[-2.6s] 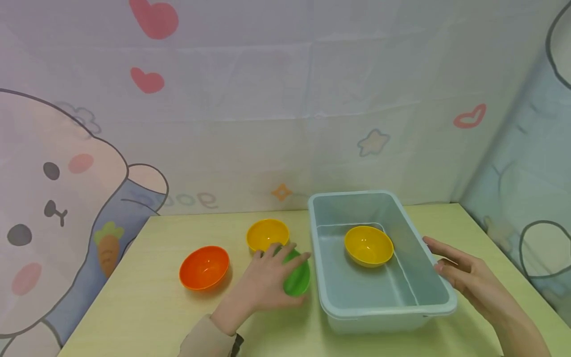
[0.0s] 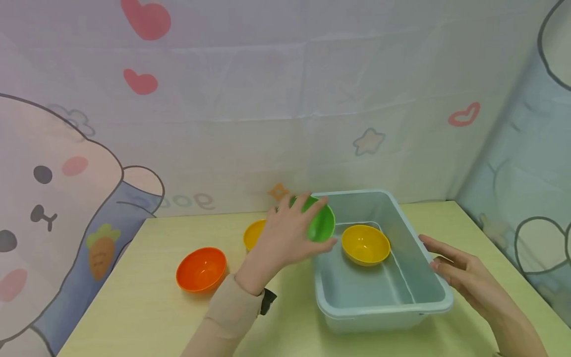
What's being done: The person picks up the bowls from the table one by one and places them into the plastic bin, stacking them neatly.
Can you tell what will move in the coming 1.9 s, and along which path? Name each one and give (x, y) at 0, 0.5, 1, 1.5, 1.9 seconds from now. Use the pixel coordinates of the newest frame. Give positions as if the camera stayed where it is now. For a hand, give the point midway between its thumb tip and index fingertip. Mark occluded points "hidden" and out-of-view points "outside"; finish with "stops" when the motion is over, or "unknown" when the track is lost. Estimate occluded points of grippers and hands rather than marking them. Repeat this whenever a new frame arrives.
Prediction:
green plastic bowl: (310, 222) (322, 215) (333, 207) (344, 203) (349, 203)
left hand: (327, 216) (338, 209) (349, 202) (360, 198) (363, 196)

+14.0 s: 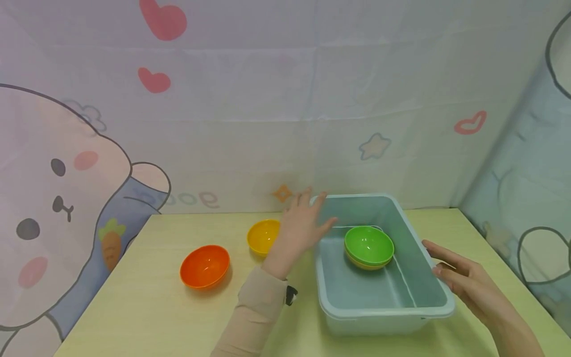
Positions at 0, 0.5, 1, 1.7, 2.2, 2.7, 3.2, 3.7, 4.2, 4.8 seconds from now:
left hand: (327, 203) (313, 207) (301, 208) (290, 216) (284, 223) (284, 223) stops

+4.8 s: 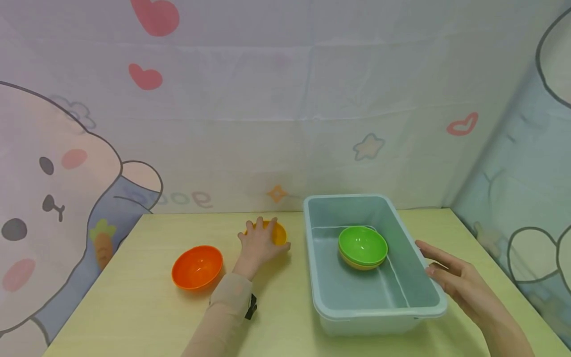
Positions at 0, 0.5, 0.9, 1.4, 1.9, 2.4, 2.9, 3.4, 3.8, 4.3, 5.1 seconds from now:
yellow plastic bowl: (266, 238) (268, 237) (270, 236) (272, 234) (273, 230) (275, 226) (277, 220) (281, 216) (284, 211) (290, 205) (303, 195)
left hand: (281, 227) (284, 227) (286, 226) (289, 225) (289, 221) (292, 217) (295, 213) (299, 210) (301, 205) (308, 200) (320, 191)

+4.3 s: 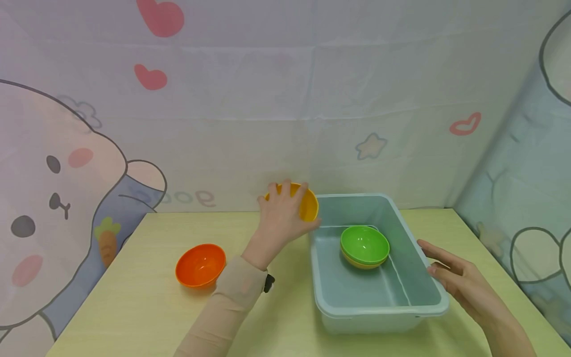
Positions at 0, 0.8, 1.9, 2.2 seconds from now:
yellow plastic bowl: (293, 204) (306, 194) (339, 193) (345, 192)
left hand: (310, 199) (322, 191) (353, 190) (360, 189)

